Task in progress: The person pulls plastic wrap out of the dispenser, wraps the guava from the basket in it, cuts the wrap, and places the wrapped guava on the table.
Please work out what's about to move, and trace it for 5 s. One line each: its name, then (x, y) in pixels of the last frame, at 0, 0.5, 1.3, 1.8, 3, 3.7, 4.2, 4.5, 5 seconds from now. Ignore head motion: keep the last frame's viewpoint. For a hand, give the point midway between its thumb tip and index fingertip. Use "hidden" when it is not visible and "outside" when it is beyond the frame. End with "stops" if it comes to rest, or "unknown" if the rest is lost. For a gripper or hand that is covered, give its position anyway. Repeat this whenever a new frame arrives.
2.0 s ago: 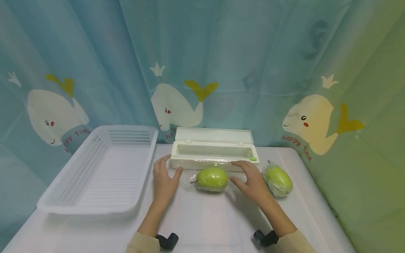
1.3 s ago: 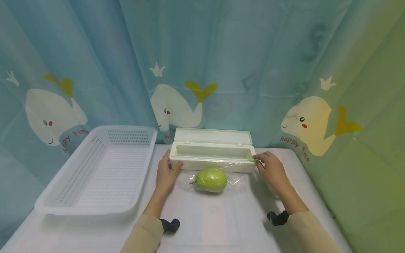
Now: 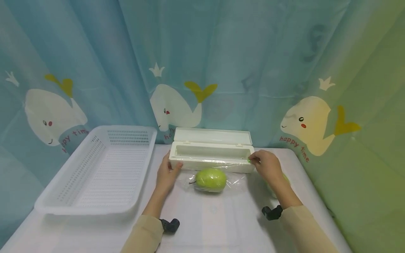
small green cutter slider: (250, 159) (241, 159) (235, 159) (229, 159) (213, 157) (195, 157) (184, 156) (176, 157) (174, 156)
right hand: (252, 161) (243, 160) (236, 160) (229, 160) (212, 159) (193, 158) (183, 157) (175, 157) (173, 156)

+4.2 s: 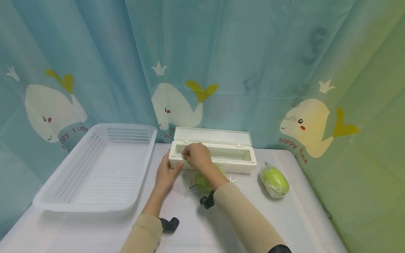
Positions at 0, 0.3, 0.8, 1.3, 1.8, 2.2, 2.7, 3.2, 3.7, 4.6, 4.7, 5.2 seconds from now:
green guava in plastic wrap: (206, 181) (206, 181) (206, 181) (206, 181) (211, 183) (212, 188) (212, 187) (209, 183) (208, 179) stops
small green cutter slider: (184, 155) (176, 156) (174, 155) stops
left hand: (175, 156) (175, 158) (175, 159) (173, 161) (208, 173) (214, 179) (213, 183) (213, 178) (204, 172) (210, 168) (211, 170) (212, 177)
right hand: (183, 157) (175, 156) (173, 155) (215, 162) (214, 169) (213, 180) (222, 175) (217, 187) (207, 198) unknown

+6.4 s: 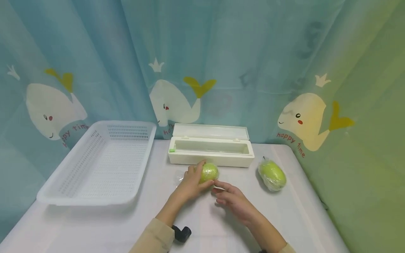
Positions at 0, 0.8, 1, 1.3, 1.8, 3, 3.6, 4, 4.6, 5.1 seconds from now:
green guava in plastic wrap: (207, 174) (207, 174) (207, 174) (207, 175) (207, 175) (208, 176) (211, 180) (209, 182) (211, 183) (215, 181)
left hand: (210, 171) (210, 173) (211, 173) (211, 174) (211, 175) (212, 176) (213, 177) (184, 161) (199, 178) (214, 186)
right hand: (215, 188) (217, 185) (222, 181) (216, 179) (216, 178) (217, 186) (218, 175) (211, 184) (211, 184) (212, 179)

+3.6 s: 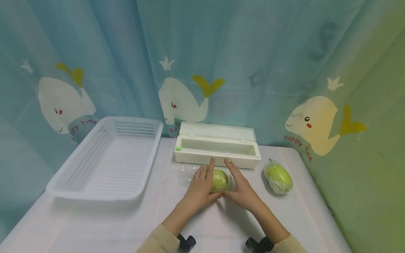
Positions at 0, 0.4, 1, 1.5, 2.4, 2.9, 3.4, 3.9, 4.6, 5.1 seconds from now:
green guava in plastic wrap: (216, 181) (214, 183) (216, 183) (221, 182) (231, 189) (241, 194) (244, 193) (246, 195) (249, 197) (253, 201)
left hand: (218, 178) (189, 160) (205, 178) (220, 186) (237, 173) (248, 182) (254, 192) (257, 199) (258, 201) (262, 202)
right hand: (224, 175) (216, 185) (216, 184) (218, 179) (230, 190) (244, 184) (253, 192) (252, 199) (256, 198) (261, 200)

